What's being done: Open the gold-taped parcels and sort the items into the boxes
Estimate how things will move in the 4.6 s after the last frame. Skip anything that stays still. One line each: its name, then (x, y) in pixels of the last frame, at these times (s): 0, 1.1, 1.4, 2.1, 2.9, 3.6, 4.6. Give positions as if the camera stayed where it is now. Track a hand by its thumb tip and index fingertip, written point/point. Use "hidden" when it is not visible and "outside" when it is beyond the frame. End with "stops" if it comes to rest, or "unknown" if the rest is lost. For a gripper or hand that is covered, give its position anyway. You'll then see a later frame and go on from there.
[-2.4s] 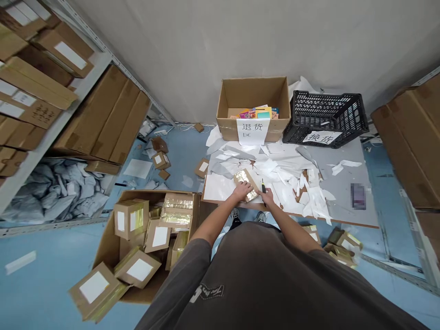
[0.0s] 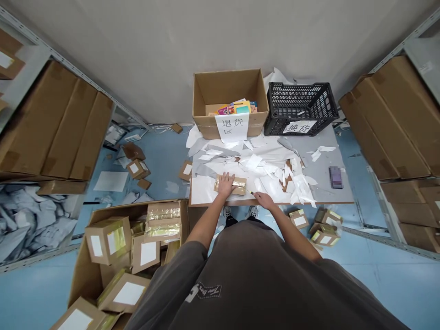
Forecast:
small gold-taped cardboard parcel: (231, 185) (229, 186) (230, 186) (223, 181) (225, 183) (225, 184) (215, 183)
white foam wrapping sheet: hidden hidden hidden hidden (223, 183) (220, 188) (210, 187)
left hand: (236, 186)/(234, 175) (235, 185)/(232, 176) (235, 185)/(232, 176) (211, 189)/(208, 183) (220, 188)/(221, 190) (223, 201)/(221, 199) (212, 201)/(211, 202)

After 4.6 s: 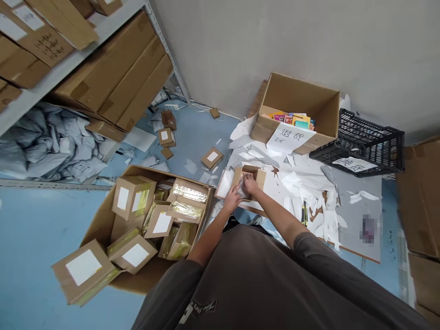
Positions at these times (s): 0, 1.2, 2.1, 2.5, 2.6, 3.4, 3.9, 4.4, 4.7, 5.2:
white foam wrapping sheet: (242, 186) (259, 183) (268, 195) (266, 194) (261, 194) stops
small orange product pack: hidden hidden (279, 203) (280, 204) (279, 201) (279, 202) (280, 203) (290, 185) (290, 183) (294, 182)
left hand: (241, 200)/(240, 202) (235, 200)/(235, 199) (285, 209)/(284, 198) (281, 196)/(281, 194) (268, 186)/(266, 185) (280, 208)/(280, 202) (283, 203)/(282, 198) (293, 192)/(287, 182) (297, 194)/(292, 181) (301, 193)/(297, 179)
right hand: (244, 188)/(243, 176) (276, 188)/(274, 184) (295, 206)/(298, 198) (295, 214)/(293, 208) (292, 212)/(290, 206) (283, 209)/(286, 205) unknown

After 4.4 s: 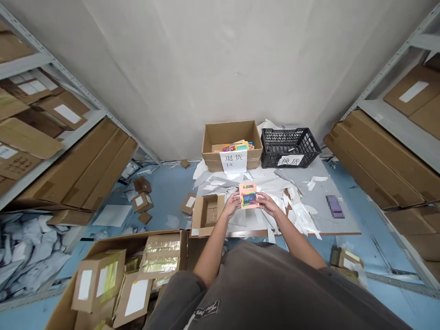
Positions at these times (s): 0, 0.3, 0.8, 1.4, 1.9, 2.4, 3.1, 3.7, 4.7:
small orange product pack: (248, 195) (246, 194) (246, 191) (243, 188) (247, 190) (257, 188) (242, 150) (238, 146) (238, 146)
left hand: (243, 199)/(240, 194) (245, 199)/(240, 191) (241, 197)/(239, 188) (248, 198)/(244, 190) (244, 198)/(242, 188) (256, 195)/(251, 184) (235, 148)/(233, 145) (230, 154)/(227, 151) (243, 220)/(246, 219)
right hand: (257, 200)/(257, 194) (251, 200)/(251, 195) (251, 201)/(252, 191) (243, 205)/(242, 195) (256, 199)/(257, 191) (270, 194)/(270, 188) (247, 147)/(248, 146) (246, 153)/(248, 151) (244, 218)/(245, 213)

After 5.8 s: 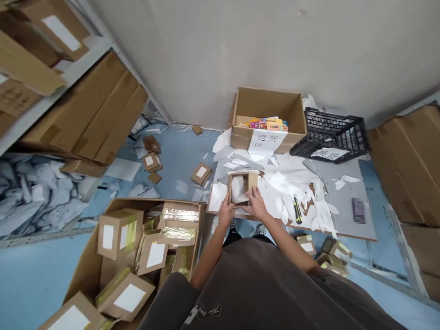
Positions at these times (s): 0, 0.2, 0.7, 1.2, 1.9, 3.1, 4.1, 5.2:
small gold-taped cardboard parcel: (242, 190) (260, 188) (346, 232) (324, 270) stops
small gold-taped cardboard parcel: (179, 231) (179, 231) (179, 231) (179, 231) (179, 231) (180, 230) (175, 233) (271, 198)
white foam wrapping sheet: (239, 189) (258, 188) (356, 233) hidden hidden hidden hidden hidden
right hand: (245, 208)/(245, 195) (269, 210)/(265, 200) (373, 264)/(371, 257) (404, 301)/(420, 299) (375, 237)/(380, 226) (193, 249)/(186, 228) (189, 242)/(172, 226) (276, 213)/(276, 193)

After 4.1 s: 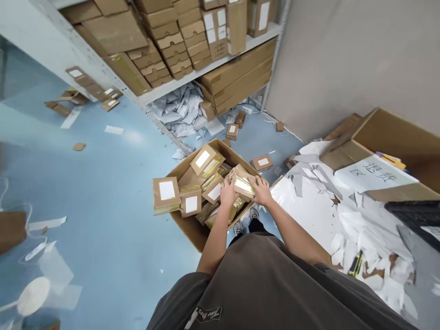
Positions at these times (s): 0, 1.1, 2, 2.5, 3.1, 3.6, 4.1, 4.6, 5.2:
small gold-taped cardboard parcel: (243, 184) (334, 225) (340, 220) (345, 209) (339, 212) (341, 214) (343, 213) (341, 216) (331, 212)
left hand: (238, 193)/(235, 174) (326, 224)/(340, 211) (334, 222)/(342, 212) (339, 202)/(342, 192) (348, 202)/(347, 193) (328, 219)/(337, 212) (342, 207)/(342, 197) (346, 205)/(347, 195) (320, 217)/(335, 203)
right hand: (251, 198)/(249, 178) (332, 240)/(344, 224) (350, 234)/(351, 223) (357, 217)/(365, 210) (362, 212)/(363, 207) (340, 231)/(344, 221) (363, 220)/(367, 212) (365, 219)/(368, 211) (356, 239)/(360, 232)

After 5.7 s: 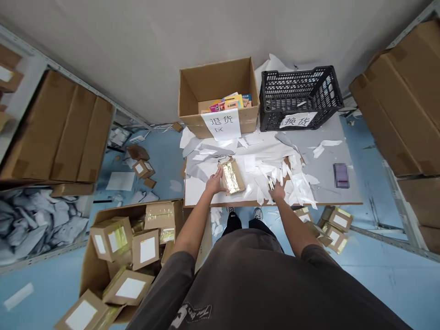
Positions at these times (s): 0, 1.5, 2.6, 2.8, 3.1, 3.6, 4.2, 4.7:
yellow and black utility knife: hidden (232, 171) (251, 173) (249, 171) (246, 172) (248, 186) (248, 188) (248, 191)
left hand: (228, 192)/(223, 170) (234, 190)/(225, 170) (238, 191)/(230, 176) (234, 192)/(239, 181) (233, 190)/(237, 180) (232, 193)/(237, 180) stops

